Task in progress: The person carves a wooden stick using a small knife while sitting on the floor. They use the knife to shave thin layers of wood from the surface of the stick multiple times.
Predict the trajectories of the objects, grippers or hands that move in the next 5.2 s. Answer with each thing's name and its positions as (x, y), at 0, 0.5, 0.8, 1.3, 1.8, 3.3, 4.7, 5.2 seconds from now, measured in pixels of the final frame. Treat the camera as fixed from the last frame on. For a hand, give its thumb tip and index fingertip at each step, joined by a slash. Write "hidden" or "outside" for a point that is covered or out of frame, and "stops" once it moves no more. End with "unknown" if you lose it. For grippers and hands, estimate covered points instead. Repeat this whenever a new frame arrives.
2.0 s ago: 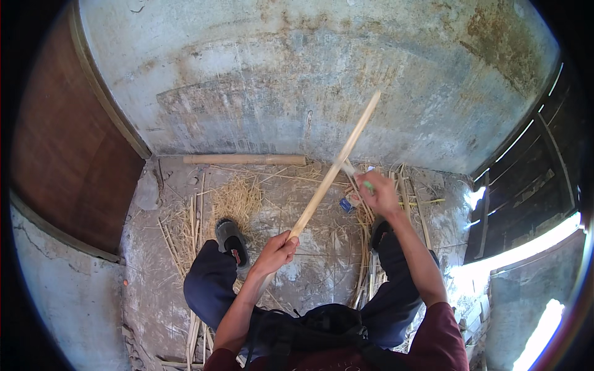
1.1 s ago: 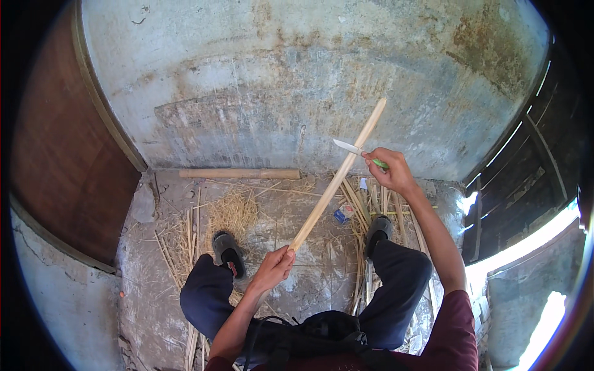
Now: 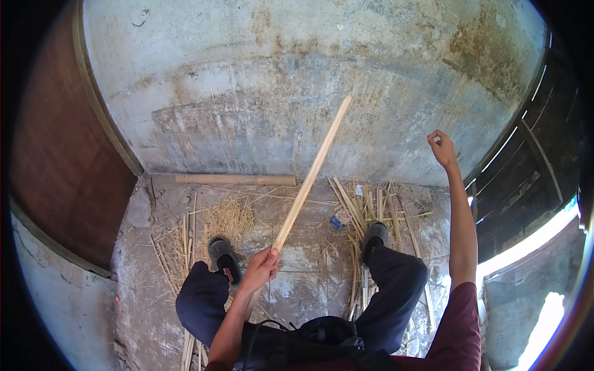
long flat wooden stick: (306, 185) (292, 171) (313, 161) (322, 163) (323, 171) (322, 176) (359, 170) (366, 175)
small green-handled knife: (436, 140) (387, 163) (345, 190) (302, 224) (302, 230) (343, 187) (337, 203) (359, 192)
left hand: (278, 250)/(277, 265) (278, 239)/(278, 247) (291, 230)/(292, 241) (296, 230)/(305, 242) (300, 236)/(298, 237) (300, 238)/(294, 244) (333, 218)/(322, 215) (332, 242)/(319, 242)
right hand: (428, 140)/(430, 141) (390, 163)/(389, 159) (344, 195)/(345, 186) (314, 234)/(307, 224) (310, 238)/(304, 230) (348, 198)/(346, 192) (345, 207)/(339, 197) (365, 194)/(362, 187)

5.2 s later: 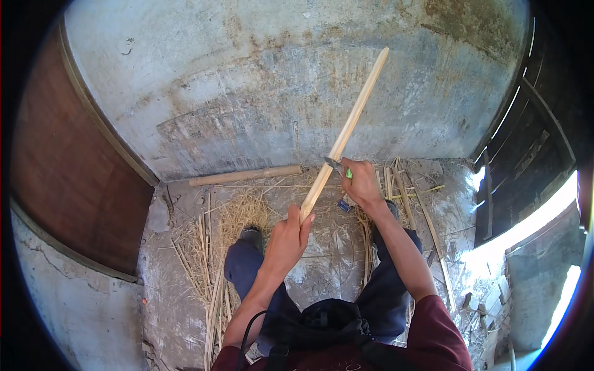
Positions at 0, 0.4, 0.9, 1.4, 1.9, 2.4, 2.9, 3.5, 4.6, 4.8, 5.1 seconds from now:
long flat wooden stick: (338, 149) (332, 175) (327, 203) (322, 204) (318, 205) (321, 207) (320, 207) (323, 213) (305, 209) (301, 212) (310, 206)
small green-handled knife: (341, 168) (343, 173) (341, 186) (328, 193) (326, 215) (335, 201) (335, 199) (354, 173) (368, 150) (356, 157) (339, 187)
left hand: (312, 218)/(300, 219) (309, 238)/(299, 237) (312, 247)/(307, 252) (322, 239)/(315, 240) (324, 248)/(306, 250) (319, 258)/(305, 254) (315, 261)/(301, 257) (311, 272)/(294, 268) (301, 263)/(289, 263) (296, 257)/(290, 257) (307, 246)/(300, 250)
right hand: (347, 170)/(343, 163) (353, 178)/(350, 174) (333, 204)/(321, 197) (323, 205)/(313, 201) (335, 220)/(329, 213) (345, 207)/(339, 199) (345, 204)/(342, 198) (362, 183)/(361, 177) (372, 160)/(378, 159) (358, 160)/(363, 156) (342, 196)/(344, 190)

